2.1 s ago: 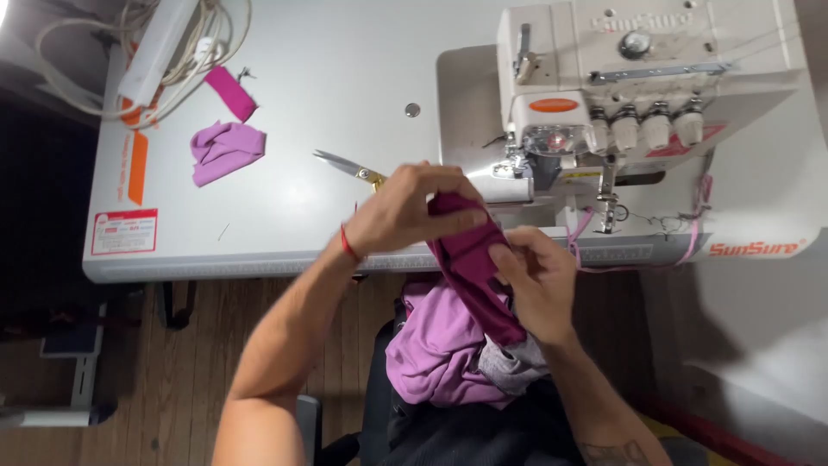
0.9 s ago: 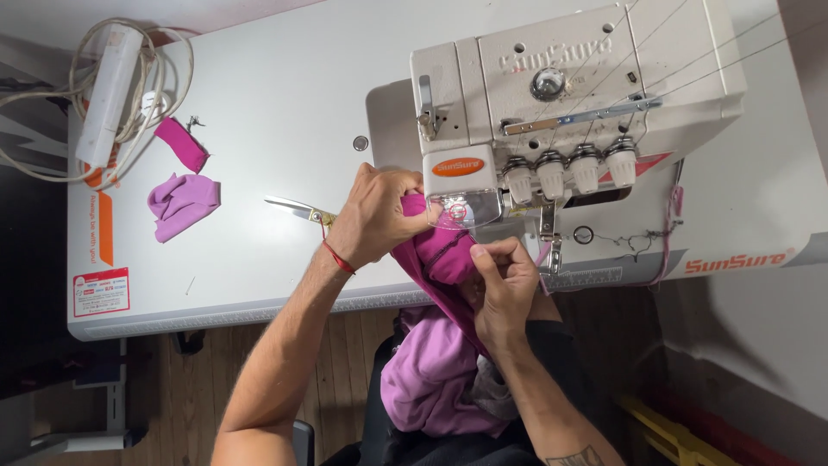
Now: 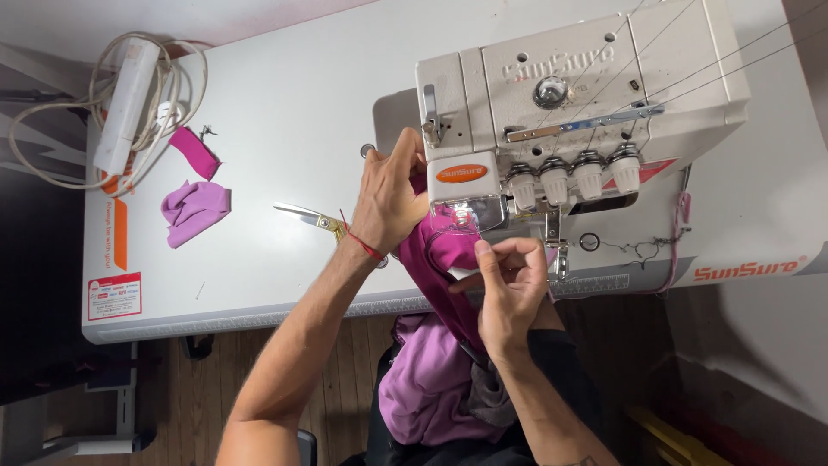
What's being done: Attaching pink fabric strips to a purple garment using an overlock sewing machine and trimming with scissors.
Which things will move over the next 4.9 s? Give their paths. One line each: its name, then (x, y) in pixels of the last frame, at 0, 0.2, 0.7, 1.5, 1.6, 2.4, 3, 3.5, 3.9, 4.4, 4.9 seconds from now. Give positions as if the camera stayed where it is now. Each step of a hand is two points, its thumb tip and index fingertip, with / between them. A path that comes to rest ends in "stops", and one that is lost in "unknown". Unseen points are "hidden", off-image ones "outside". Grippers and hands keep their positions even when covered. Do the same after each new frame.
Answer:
magenta, grey and purple garment: (446, 311) (447, 310) (448, 311) (441, 309) (441, 311) (385, 324) (402, 329) (403, 335) (400, 345) (396, 342) (390, 334)
left hand: (446, 181)/(427, 170) (447, 179)/(426, 167) (423, 174)/(417, 176) (426, 196)/(419, 191) (427, 222)/(416, 214) (332, 277)/(342, 272) (450, 301)/(456, 248) (466, 262)/(458, 253) (458, 257)/(456, 255) (454, 269)/(455, 243) (461, 274)/(454, 233)
right hand: (472, 237)/(487, 248) (474, 242)/(487, 237) (469, 226)/(486, 234) (458, 242)/(496, 267) (458, 247)/(497, 270) (464, 267)/(492, 274) (465, 265)/(495, 274) (487, 260)/(497, 259) (483, 259)/(498, 261) (471, 262)/(487, 263) (461, 262)/(465, 243)

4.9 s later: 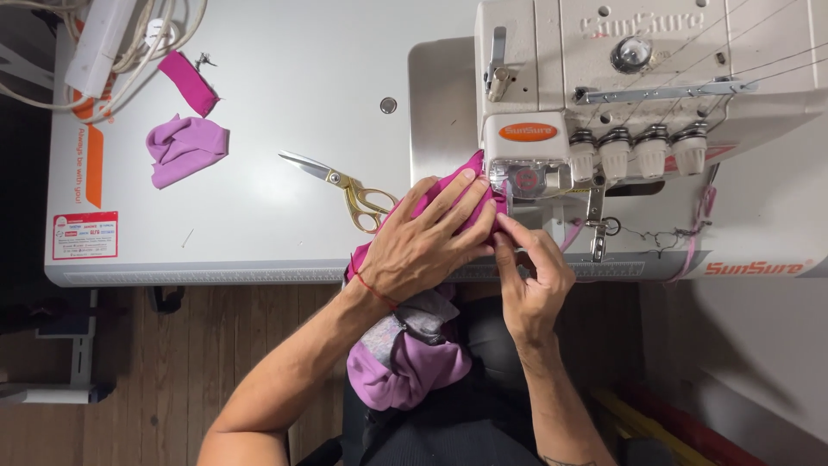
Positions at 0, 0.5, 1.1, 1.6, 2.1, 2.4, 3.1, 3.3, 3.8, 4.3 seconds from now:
magenta, grey and purple garment: (414, 300) (419, 297) (418, 297) (416, 293) (415, 292) (414, 288) (392, 272) (402, 296) (405, 291) (407, 290)
left hand: (499, 244)/(497, 200) (503, 255)/(494, 203) (504, 263)/(497, 201) (508, 256)/(498, 192) (487, 227)/(483, 195) (422, 234)/(419, 190) (378, 203)/(363, 204) (455, 236)/(494, 220) (478, 262)/(501, 214) (486, 258)/(504, 214)
right hand: (495, 232)/(503, 212) (494, 228)/(503, 208) (497, 223)/(504, 207) (504, 215)/(507, 210) (493, 213)/(523, 204) (476, 221)/(518, 198) (482, 246)/(496, 242) (482, 240)/(493, 235) (493, 237)/(486, 241) (498, 237)/(496, 240)

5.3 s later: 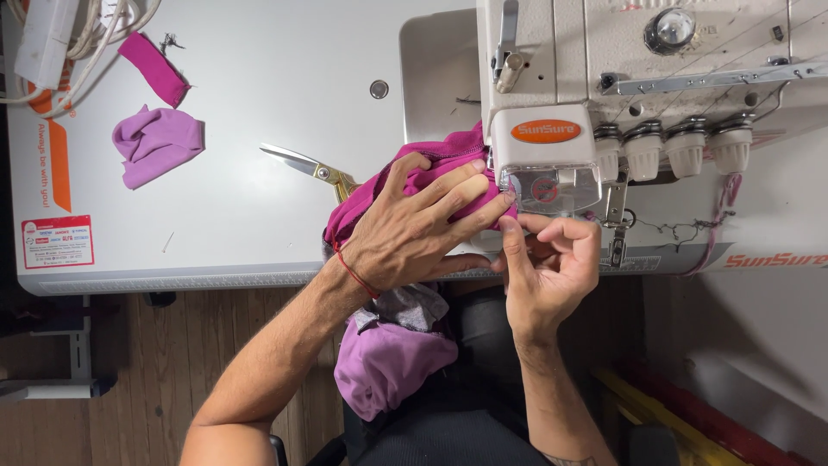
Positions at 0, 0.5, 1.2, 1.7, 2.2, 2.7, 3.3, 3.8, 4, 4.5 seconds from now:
magenta, grey and purple garment: (404, 295) (402, 296) (393, 304) (390, 295) (403, 301) (406, 310) (406, 311) (414, 318) stops
left hand: (498, 261)/(509, 195) (491, 249)/(514, 195) (436, 204)/(438, 195) (431, 231)/(404, 241) (481, 269)/(492, 235) (503, 246)/(488, 240) (485, 239)/(488, 236) (498, 241)/(511, 233) (498, 246)/(512, 232) (478, 255)/(514, 236)
right hand: (508, 222)/(544, 241) (512, 214)/(548, 236) (473, 217)/(512, 220) (505, 241)/(526, 252) (501, 241)/(507, 234) (509, 237)/(519, 234) (503, 236)/(509, 239) (500, 233)/(529, 245) (501, 234)/(529, 249) (503, 244)/(529, 256)

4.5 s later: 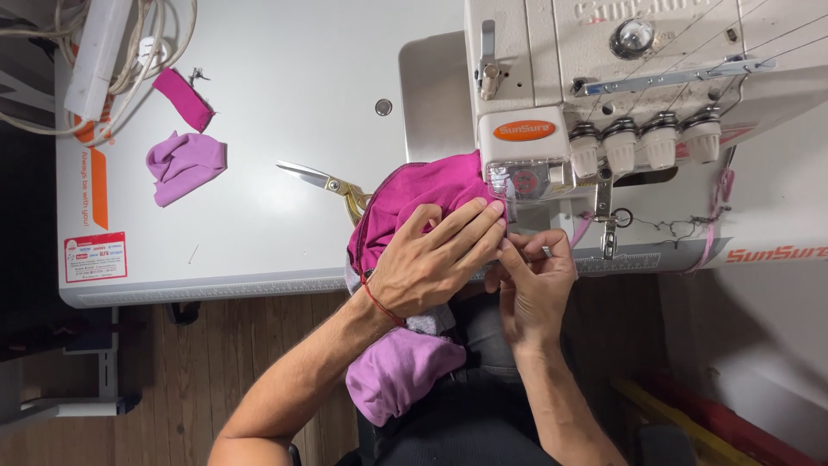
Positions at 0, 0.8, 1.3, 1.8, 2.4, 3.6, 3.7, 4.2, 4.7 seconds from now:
magenta, grey and purple garment: (420, 313) (419, 306) (417, 299) (410, 295) (408, 299) (410, 303) (411, 304) (411, 315) (413, 313)
left hand: (476, 247)/(510, 228) (502, 252)/(514, 214) (505, 242)/(506, 205) (479, 225)/(476, 190) (437, 217)/(449, 217) (456, 251)/(478, 236) (459, 255)/(482, 242) (482, 269)/(502, 257) (476, 267)/(492, 254)
right hand: (504, 241)/(530, 252) (507, 233)/(535, 240) (512, 224)/(546, 237) (496, 218)/(533, 213) (469, 220)/(521, 210) (493, 243)/(483, 241) (500, 244)/(491, 239) (501, 246)/(502, 236) (490, 238)/(479, 239)

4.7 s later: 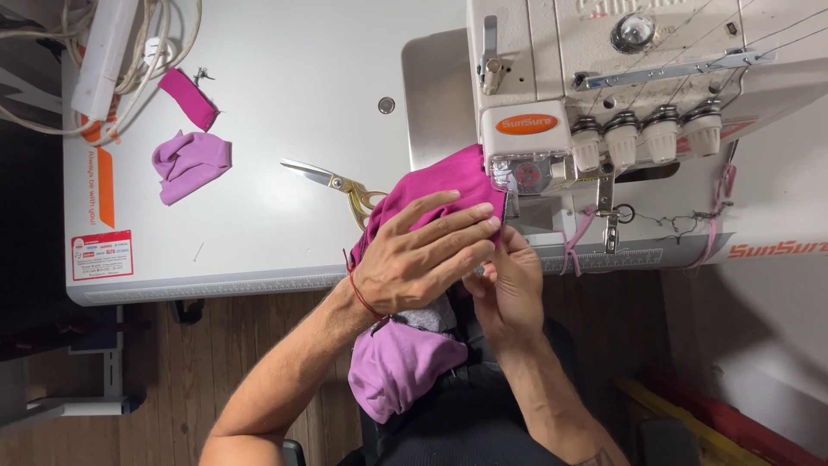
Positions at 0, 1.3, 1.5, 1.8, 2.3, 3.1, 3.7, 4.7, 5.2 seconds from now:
magenta, grey and purple garment: (417, 308) (420, 306) (420, 305) (416, 307) (416, 291) (417, 294) (420, 296) (410, 285) (404, 284)
left hand: (479, 260)/(495, 247) (494, 261)/(509, 238) (495, 264)/(510, 238) (486, 254)/(500, 227) (499, 245)/(510, 238) (513, 257)/(510, 225) (515, 256)/(512, 208) (412, 246)/(414, 223) (387, 201)/(370, 202)
right hand: (493, 234)/(482, 235) (511, 239)/(498, 236) (510, 241)/(497, 237) (507, 243)/(494, 236) (506, 241)/(492, 233) (528, 250)/(507, 228) (528, 253)/(541, 254) (485, 214)/(513, 224) (500, 242)/(526, 239)

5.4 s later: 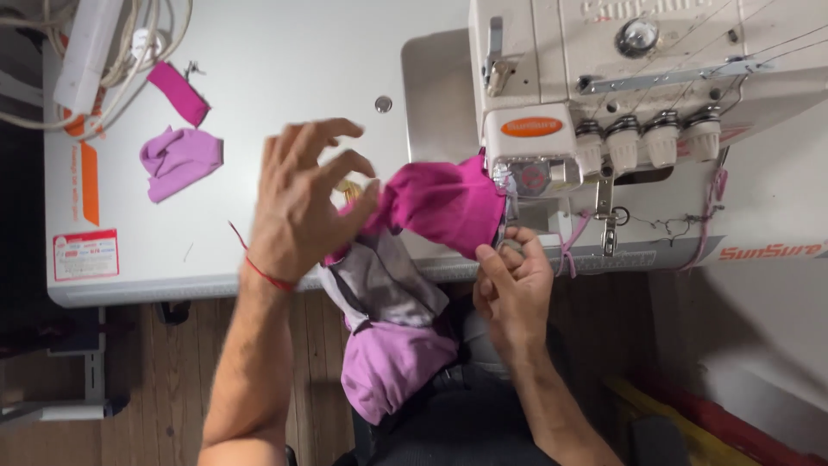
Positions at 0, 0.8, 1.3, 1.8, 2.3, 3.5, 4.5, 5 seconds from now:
magenta, grey and purple garment: (404, 280) (417, 299) (411, 288) (411, 291) (412, 296) (411, 292) (417, 296) (415, 298)
left hand: (383, 189)/(375, 179) (494, 234)/(498, 232) (506, 243)/(516, 232) (513, 264)/(516, 230) (517, 267)/(519, 221) (422, 222)/(424, 217) (476, 268)/(503, 225) (467, 255)/(509, 237)
right hand: (485, 249)/(502, 236) (501, 234)/(499, 239) (505, 244)/(499, 241) (515, 249)/(504, 246) (532, 253)/(520, 236) (474, 218)/(514, 203) (508, 238)/(508, 237) (521, 249)/(534, 253)

